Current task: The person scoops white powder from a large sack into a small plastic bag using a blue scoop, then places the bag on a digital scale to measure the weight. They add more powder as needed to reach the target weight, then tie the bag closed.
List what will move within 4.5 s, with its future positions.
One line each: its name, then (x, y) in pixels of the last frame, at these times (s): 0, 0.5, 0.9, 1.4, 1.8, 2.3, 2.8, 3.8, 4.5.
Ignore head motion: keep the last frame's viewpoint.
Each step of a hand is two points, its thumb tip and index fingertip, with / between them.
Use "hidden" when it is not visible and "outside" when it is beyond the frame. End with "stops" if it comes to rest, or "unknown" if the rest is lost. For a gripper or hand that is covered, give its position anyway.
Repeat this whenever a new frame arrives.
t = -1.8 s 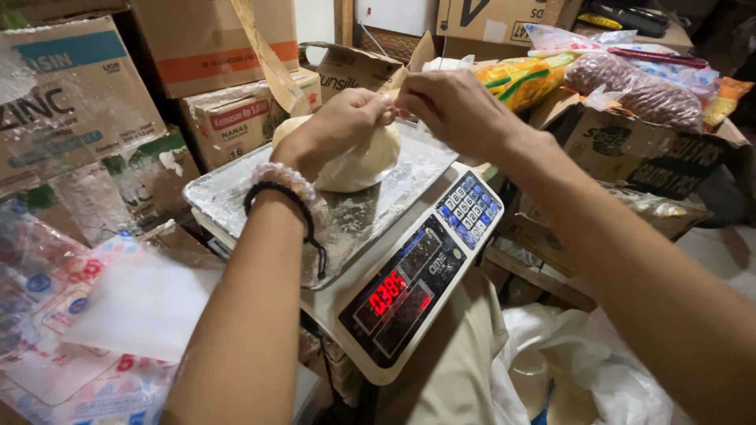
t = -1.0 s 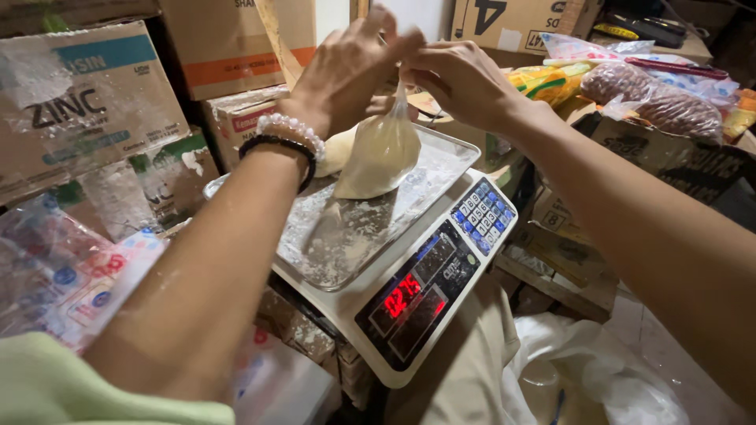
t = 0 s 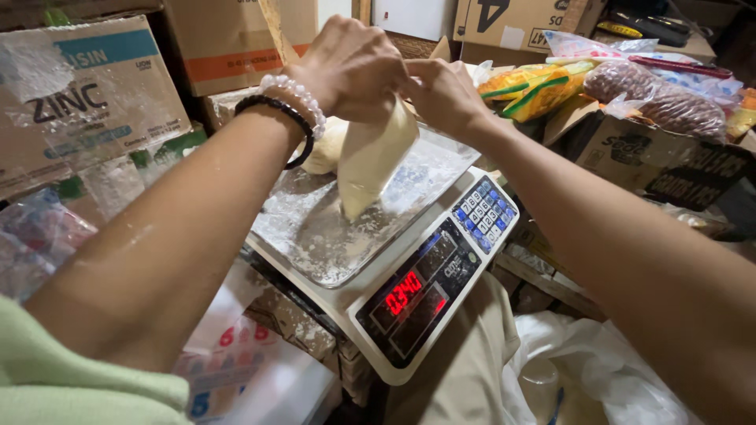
small clear plastic bag of pale powder: (374, 153) (382, 153) (376, 161) (381, 169) (380, 178) (365, 167) (372, 166) stops
left hand: (397, 91)/(403, 84) (385, 83)/(373, 95) (391, 88)/(385, 92) (384, 87)/(376, 99) (387, 90)/(373, 101) (361, 96)/(371, 96) (367, 120)/(374, 105) (373, 116)/(378, 101) (381, 106)/(374, 105)
right hand: (398, 79)/(398, 84) (396, 85)/(390, 89) (392, 86)/(393, 112) (384, 96)/(377, 117) (372, 102)/(354, 123) (391, 105)/(373, 122) (377, 109)/(415, 52) (382, 105)/(398, 51) (384, 92)/(390, 95)

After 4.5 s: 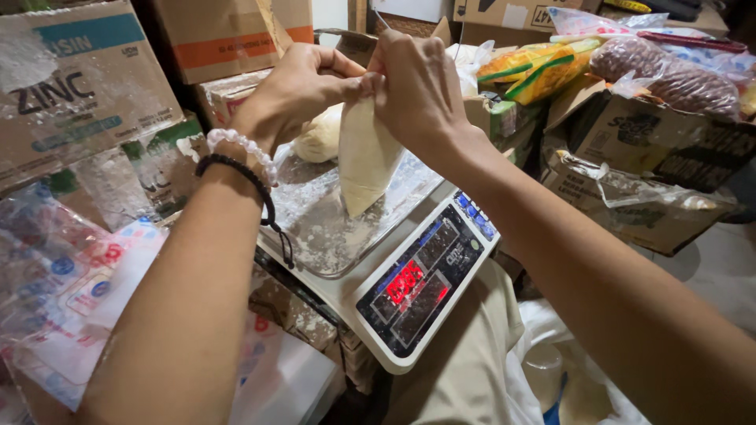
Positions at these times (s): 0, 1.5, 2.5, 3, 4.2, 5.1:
small clear plastic bag of pale powder: (367, 151) (367, 150) (369, 153) (381, 164) (383, 156) (391, 153)
left hand: (371, 85)/(364, 85) (365, 83)/(366, 84) (373, 47)/(366, 55) (395, 60)/(402, 68) (396, 76)/(401, 81) (400, 85)/(401, 88)
right hand: (374, 69)/(380, 73) (380, 73)/(385, 68) (386, 90)/(398, 70) (407, 77)/(404, 67) (410, 56)/(411, 70) (433, 52)/(438, 57)

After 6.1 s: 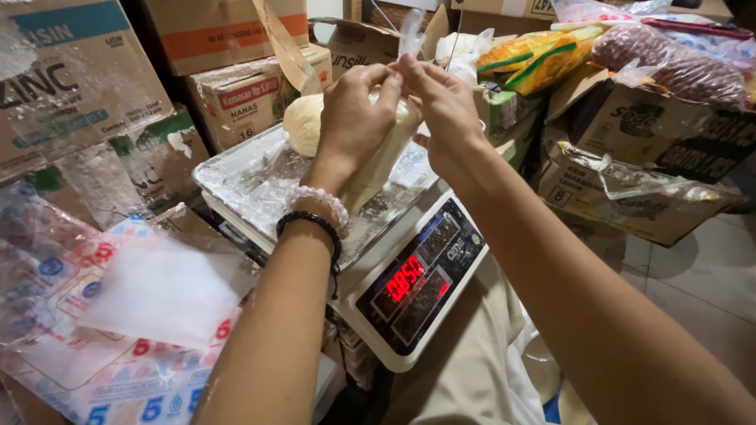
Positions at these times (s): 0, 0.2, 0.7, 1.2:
small clear plastic bag of pale powder: (386, 151) (393, 146) (380, 144) (380, 131)
left hand: (396, 76)/(399, 77) (399, 78)/(399, 78) (384, 71)/(385, 78) (416, 153)/(365, 122)
right hand: (408, 55)/(393, 68) (412, 56)/(401, 65) (446, 71)/(398, 92) (442, 95)/(396, 123)

